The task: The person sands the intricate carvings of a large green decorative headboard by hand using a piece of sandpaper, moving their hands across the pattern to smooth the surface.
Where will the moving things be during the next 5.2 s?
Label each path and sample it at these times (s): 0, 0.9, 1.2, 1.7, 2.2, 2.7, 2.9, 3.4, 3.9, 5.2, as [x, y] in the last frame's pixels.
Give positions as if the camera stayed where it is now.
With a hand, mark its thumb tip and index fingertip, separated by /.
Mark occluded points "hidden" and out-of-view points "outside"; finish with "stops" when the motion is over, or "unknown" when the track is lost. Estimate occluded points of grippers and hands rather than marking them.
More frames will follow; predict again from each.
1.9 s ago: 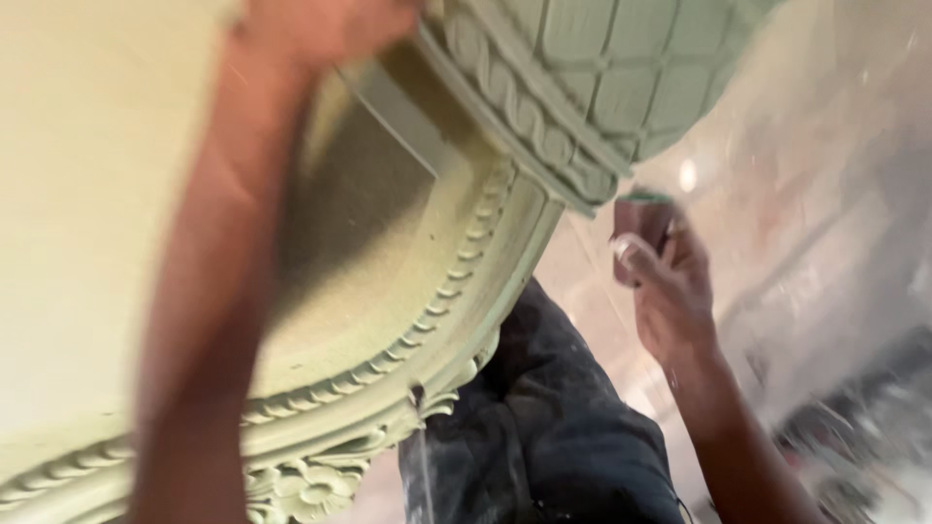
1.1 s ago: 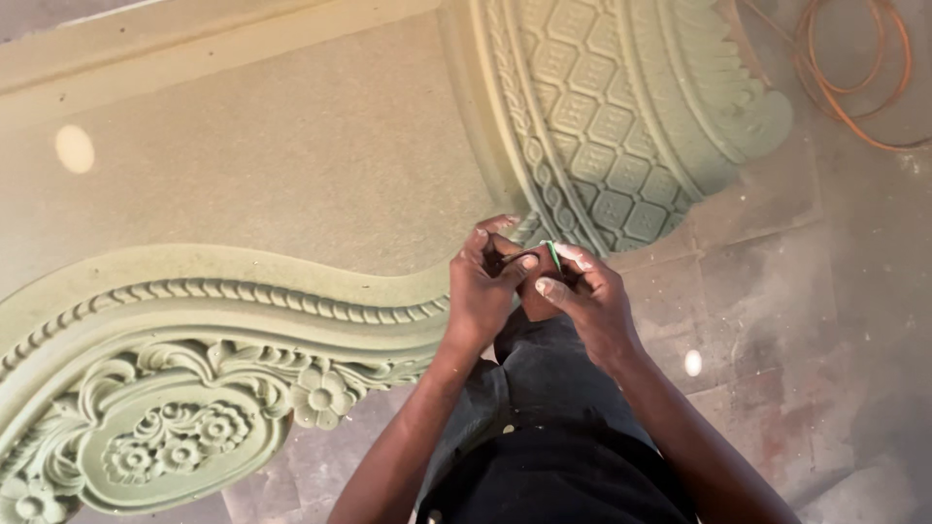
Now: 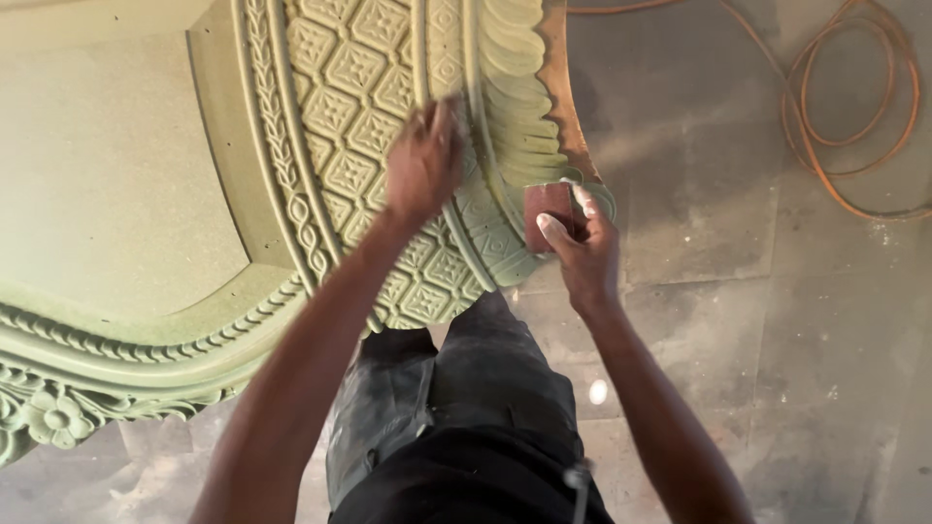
folded reddish-brown sandpaper: [549, 214] [483, 155] [545, 242] [489, 149] [481, 63] [495, 140] [500, 170] [501, 151] [503, 131] hidden
left hand: [458, 132]/[457, 104] [452, 123]/[455, 84] [453, 125]/[455, 80] [458, 118]/[449, 68] [441, 101]/[438, 60] [423, 89]/[415, 45] [419, 91]/[413, 41] [433, 100]/[420, 51] [439, 100]/[418, 62] [512, 264]/[521, 231]
right hand: [547, 219]/[563, 190] [487, 171]/[479, 134] [552, 246]/[538, 206] [487, 135]/[492, 97] [482, 83]/[495, 28] [470, 36]/outside [511, 191]/[499, 145] [488, 61]/[494, 35] [515, 178]/[513, 140] [558, 207]/[562, 176]

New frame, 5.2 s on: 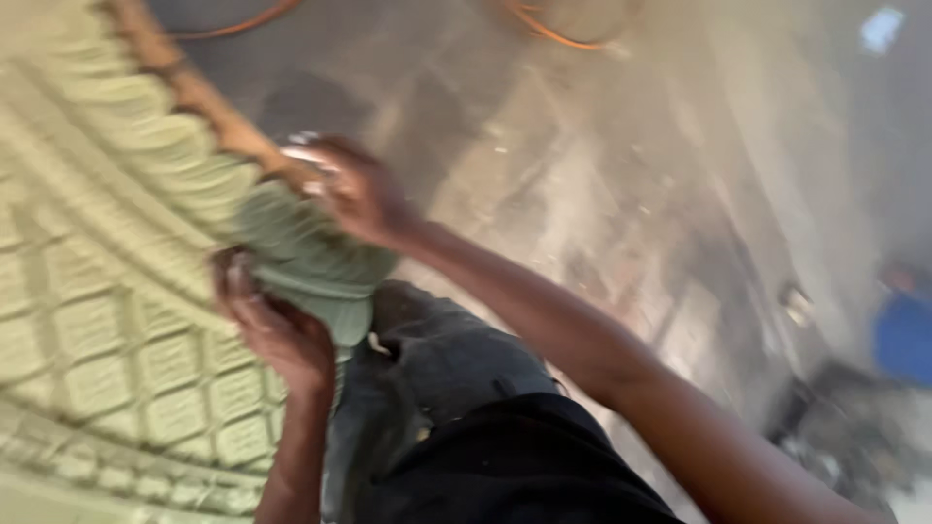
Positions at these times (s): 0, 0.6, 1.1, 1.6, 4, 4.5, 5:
folded reddish-brown sandpaper: hidden hidden [433, 131] [410, 85] [390, 97] [411, 171] [526, 264]
left hand: [259, 287]/[242, 249] [303, 252]/[274, 226] [455, 163]/[438, 114] [445, 122]/[417, 64] [458, 127]/[403, 107] [466, 177]/[413, 173] [539, 267]/[519, 253]
right hand: [305, 188]/[283, 155] [273, 224]/[262, 171] unknown

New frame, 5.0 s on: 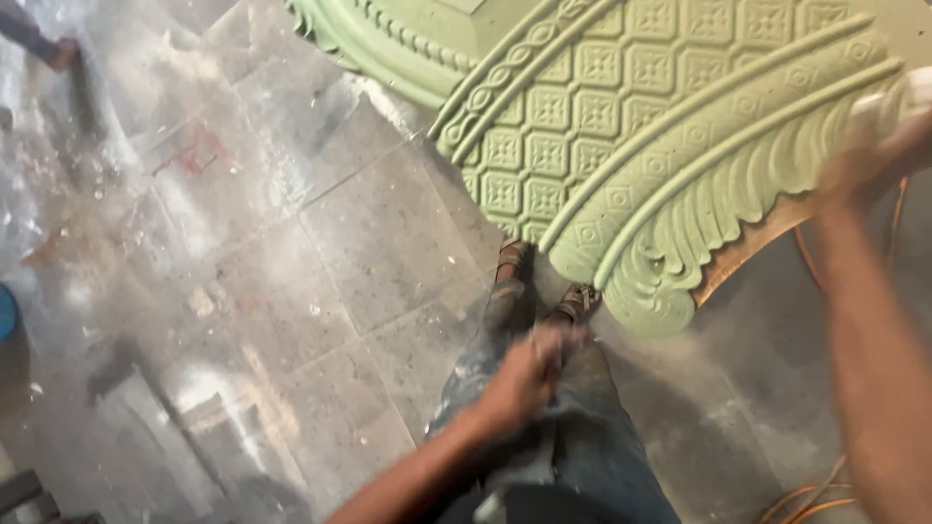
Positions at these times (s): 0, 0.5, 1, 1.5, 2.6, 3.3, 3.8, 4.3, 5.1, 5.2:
folded reddish-brown sandpaper: [561, 346] [597, 258] [607, 252] [647, 194] hidden [720, 160] [707, 163] [600, 304] [637, 257] [686, 211]
left hand: [555, 361]/[580, 337] [591, 276]/[610, 240] [646, 144]/[680, 120] [661, 126]/[739, 89] [708, 99]/[732, 59] [728, 75]/[755, 35] [721, 77]/[750, 33] [684, 203]/[722, 172] [610, 290]/[665, 266] [661, 238]/[710, 227]

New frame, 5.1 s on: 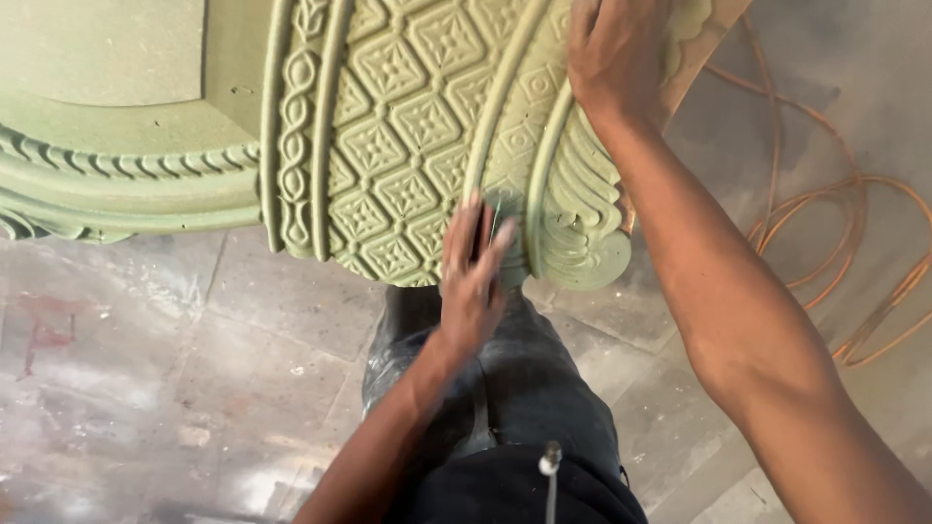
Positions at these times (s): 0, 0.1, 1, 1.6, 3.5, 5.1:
folded reddish-brown sandpaper: [485, 226] [504, 143] [544, 62] [546, 68] [447, 358] [309, 176]
left hand: [483, 270]/[511, 224] [501, 182]/[534, 150] [530, 118]/[554, 46] [527, 106]/[568, 63] [438, 379]/[467, 334] outside
right hand: [592, 4]/outside [592, 9]/outside outside outside unknown

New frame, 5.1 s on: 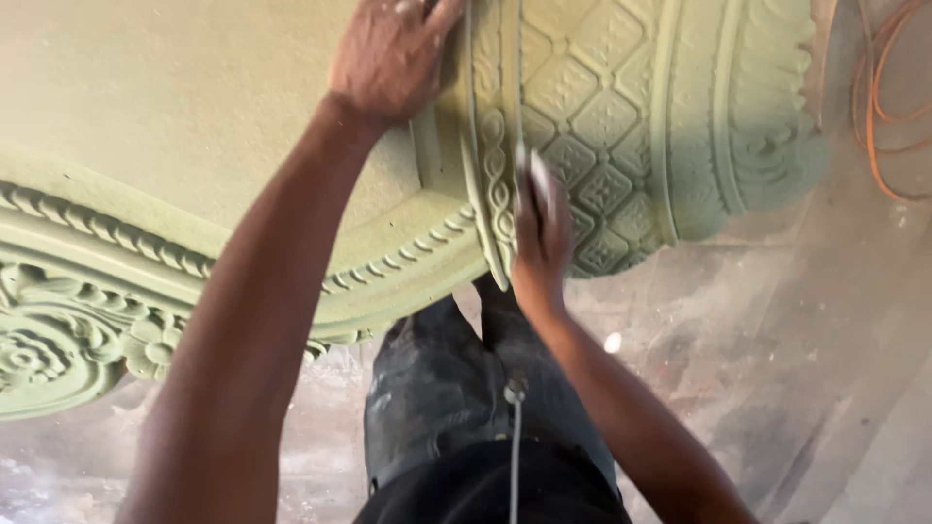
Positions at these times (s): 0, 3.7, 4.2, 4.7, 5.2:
folded reddish-brown sandpaper: [533, 189] [503, 133] [529, 246] [497, 101] hidden
right hand: [527, 204]/[532, 171] [509, 192]/[494, 159] [536, 272]/[521, 249] [501, 131]/[489, 90] [515, 59]/outside

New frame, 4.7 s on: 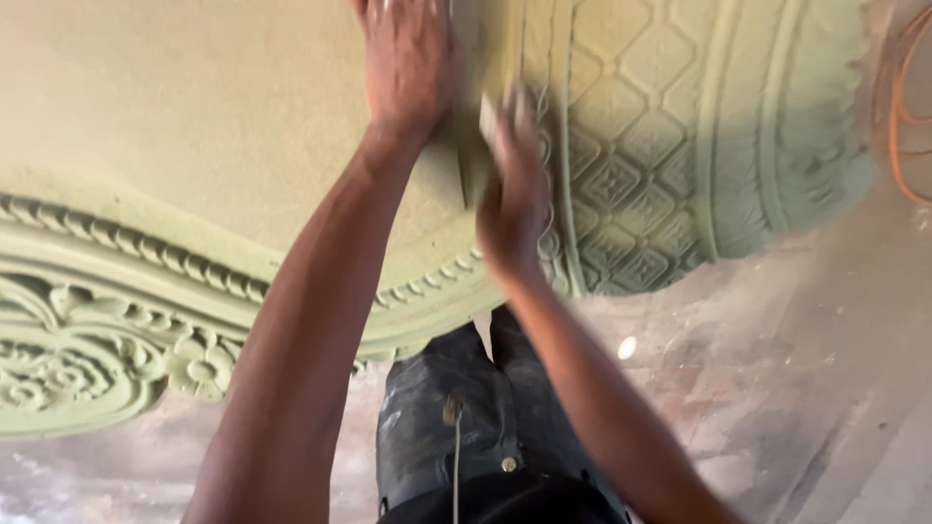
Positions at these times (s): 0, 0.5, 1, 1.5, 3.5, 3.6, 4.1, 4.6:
folded reddish-brown sandpaper: [502, 119] hidden hidden hidden [614, 307] [621, 299] [609, 122] outside
left hand: [439, 21]/outside [436, 13]/outside outside outside [573, 220]/[588, 159] [618, 314]/[649, 252] [609, 172]/[631, 103] outside
right hand: [506, 148]/[494, 109] [521, 79]/[525, 15] [518, 10]/outside outside [628, 316]/[644, 266] [618, 306]/[633, 241] outside outside

